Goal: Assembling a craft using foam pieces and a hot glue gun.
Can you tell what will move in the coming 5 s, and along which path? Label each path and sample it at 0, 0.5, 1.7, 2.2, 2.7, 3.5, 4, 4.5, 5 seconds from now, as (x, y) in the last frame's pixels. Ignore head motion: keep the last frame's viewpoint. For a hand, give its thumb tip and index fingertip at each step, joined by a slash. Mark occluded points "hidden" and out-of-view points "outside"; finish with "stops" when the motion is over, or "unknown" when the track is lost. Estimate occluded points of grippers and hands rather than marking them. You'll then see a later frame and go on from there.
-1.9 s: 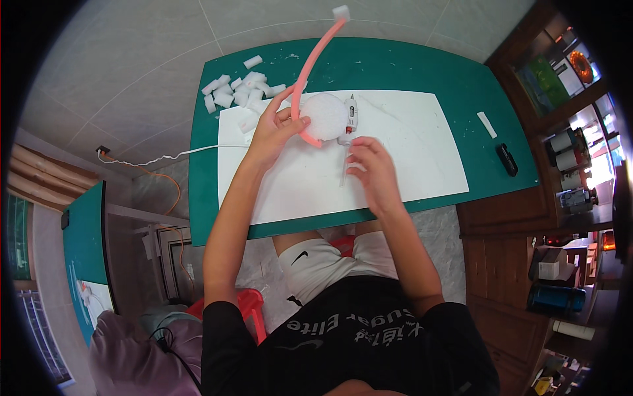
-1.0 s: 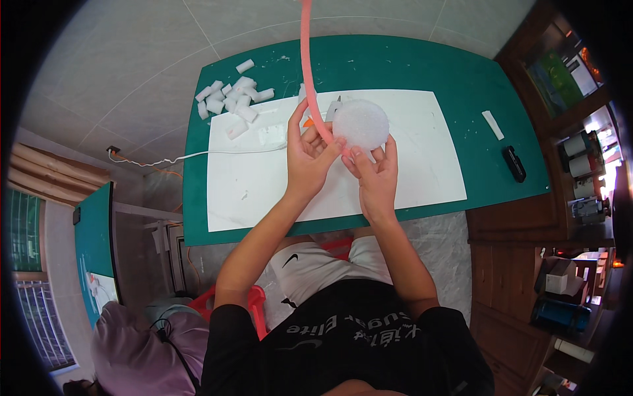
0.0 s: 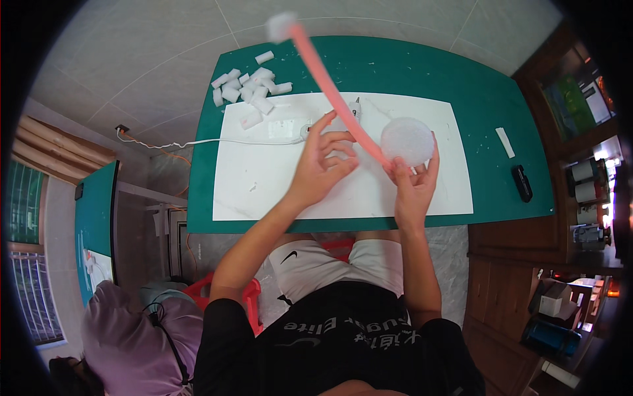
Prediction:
white foam disc: (407, 142) (445, 136) (453, 130) (437, 133) (435, 135) (438, 136) (449, 142) stops
pink foam strip with white tip: (339, 105) (372, 103) (383, 103) (371, 113) (373, 118) (369, 115) (375, 116) stops
white hot glue gun: (351, 115) (351, 115) (313, 135) (328, 128) (328, 127) (323, 128) (274, 110) stops
left hand: (351, 162)/(335, 116) (305, 161)/(309, 140) (302, 154)/(298, 149) (330, 148)/(317, 143) (331, 147)/(311, 144) (321, 147)/(316, 139) (279, 127)/(278, 126) (282, 126)/(274, 133) (281, 126)/(270, 135)
right hand: (395, 160)/(428, 135) (433, 150)/(464, 132) (443, 144)/(475, 126) (427, 146)/(462, 126) (425, 148)/(461, 128) (426, 149)/(464, 129) (436, 154)/(470, 136) stops

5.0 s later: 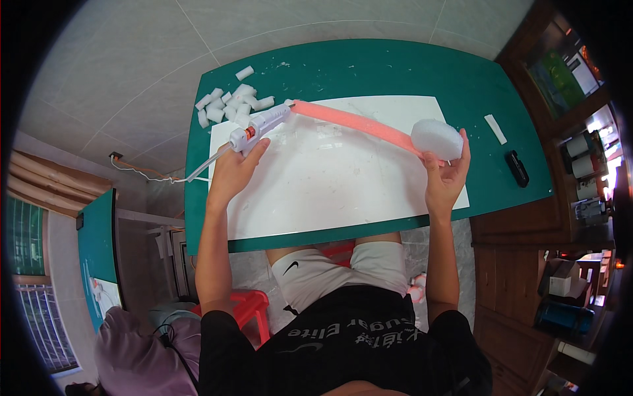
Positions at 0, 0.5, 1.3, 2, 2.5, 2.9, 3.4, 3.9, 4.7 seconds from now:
white foam disc: (436, 140) (442, 132) (442, 130) (438, 133) (416, 138) (410, 141) (376, 152) (355, 164) (341, 176)
pink foam strip with white tip: (358, 122) (363, 116) (359, 116) (346, 122) (327, 135) (323, 132) (319, 134) (320, 151) (311, 172)
white hot glue gun: (259, 127) (260, 138) (294, 166) (292, 172) stops
left hand: (266, 142)/(257, 151) (266, 153)/(263, 148) (275, 187)/(277, 166) (265, 131)/(255, 99) (264, 117)/(237, 85) (262, 110)/(231, 76) (275, 92)/(246, 38) (314, 102)/(296, 24) (324, 128)/(315, 50)
right hand: (424, 152)/(458, 130) (430, 147)/(456, 129) (430, 146)/(457, 127) (427, 149)/(452, 127) (408, 156)/(440, 122) (402, 161)/(436, 123) (384, 174)/(392, 133) (374, 183)/(366, 139) (364, 195)/(351, 154)

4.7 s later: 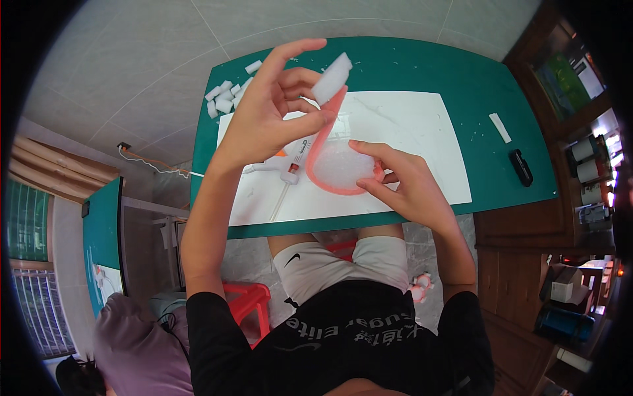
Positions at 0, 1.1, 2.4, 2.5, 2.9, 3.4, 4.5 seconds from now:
white foam disc: (342, 164) (356, 157) (356, 161) (357, 162) (354, 160) (353, 155) (348, 147)
pink foam strip with white tip: (313, 158) (329, 174) (347, 184) (349, 185) (349, 187) (348, 183) (342, 177)
left hand: (326, 115)/(318, 43) (338, 132)/(333, 74) (330, 145)/(346, 123) (331, 146)/(345, 123) (334, 149)/(339, 126) (338, 146)/(339, 124) (330, 136)/(333, 114)
right hand: (365, 183)/(353, 143) (371, 159)/(401, 120) (368, 154)/(385, 131) (369, 153)/(385, 130) (366, 148)/(377, 128) (364, 138)/(370, 123) (355, 164)/(369, 116)

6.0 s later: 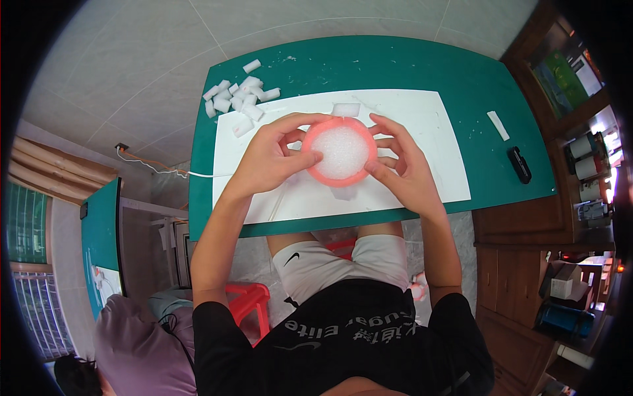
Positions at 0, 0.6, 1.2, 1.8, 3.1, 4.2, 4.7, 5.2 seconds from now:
white foam disc: (340, 152) (335, 153) (342, 149) (341, 154) (322, 151) (328, 162) stops
pink foam strip with white tip: (338, 183) (334, 183) (339, 179) (339, 184) (322, 181) (329, 190) stops
left hand: (319, 158)/(326, 119) (315, 155)/(321, 118) (324, 154)/(329, 117) (324, 157)/(329, 120) (305, 152)/(309, 121) (313, 160)/(313, 121) (319, 165)/(325, 122) (322, 159)/(332, 115)
right hand: (365, 169)/(369, 119) (355, 158)/(353, 124) (362, 158)/(359, 119) (361, 158)/(357, 124) (358, 150)/(359, 109) (338, 154)/(333, 121) (341, 151)/(336, 120) (341, 147)/(333, 121)

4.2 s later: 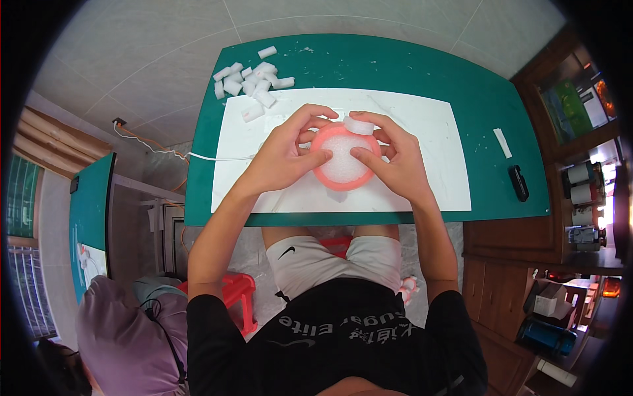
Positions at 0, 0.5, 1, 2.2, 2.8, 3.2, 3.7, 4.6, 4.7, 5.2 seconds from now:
white foam disc: (344, 158) (348, 158) (347, 159) (306, 112) (306, 115) (291, 113) (226, 114) (217, 99) (216, 101) (225, 103)
pink foam strip with white tip: (342, 186) (345, 186) (344, 186) (306, 145) (306, 145) (294, 143) (232, 141) (225, 119) (224, 119) (233, 123)
small white foam block: (337, 195) hidden hidden (333, 152) (333, 158) (322, 156) (252, 150) (241, 119) (238, 118) (239, 126)
left hand: (329, 155)/(334, 115) (335, 160)/(346, 118) (338, 154)/(353, 111) (290, 101)/(287, 75) (291, 105)/(286, 80) (276, 104)/(269, 83) (210, 109)/(201, 92) (202, 98)/(195, 87) (202, 99)/(195, 89) (212, 101)/(205, 90)
right hand: (355, 151)/(354, 117) (358, 148)/(357, 118) (358, 144)/(354, 117) (333, 167)/(335, 137) (330, 174)/(330, 140) (329, 187)/(330, 144) (291, 167)/(300, 132) (303, 173)/(306, 170) (320, 183)/(323, 183) (429, 204)/(427, 207)

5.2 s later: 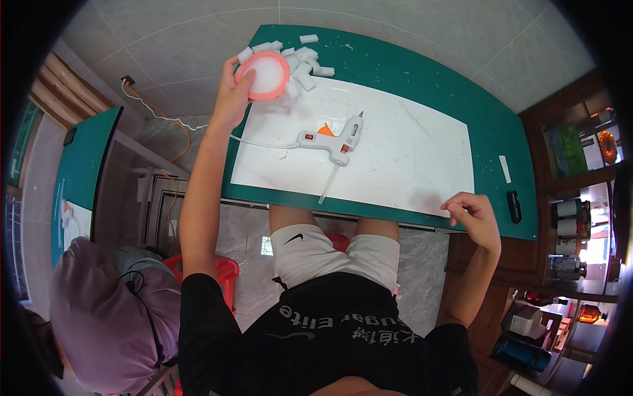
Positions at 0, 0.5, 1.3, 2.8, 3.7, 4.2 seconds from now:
white foam disc: (264, 75) (259, 76) (258, 77) (278, 81) stops
pink foam strip with white tip: (267, 96) (261, 97) (261, 97) (280, 101) stops
white hot glue gun: (340, 141) (340, 141) (340, 141) (332, 141) (308, 147) (306, 148)
left hand: (253, 68)/(246, 57) (249, 71)/(241, 60) (248, 71)/(240, 60) (267, 75)/(260, 61) stops
right hand: (447, 207)/(444, 210) (510, 215)/(505, 215) (554, 274)/(554, 274) (330, 158)/(333, 136) (317, 173)/(299, 156) (315, 175)/(298, 161)

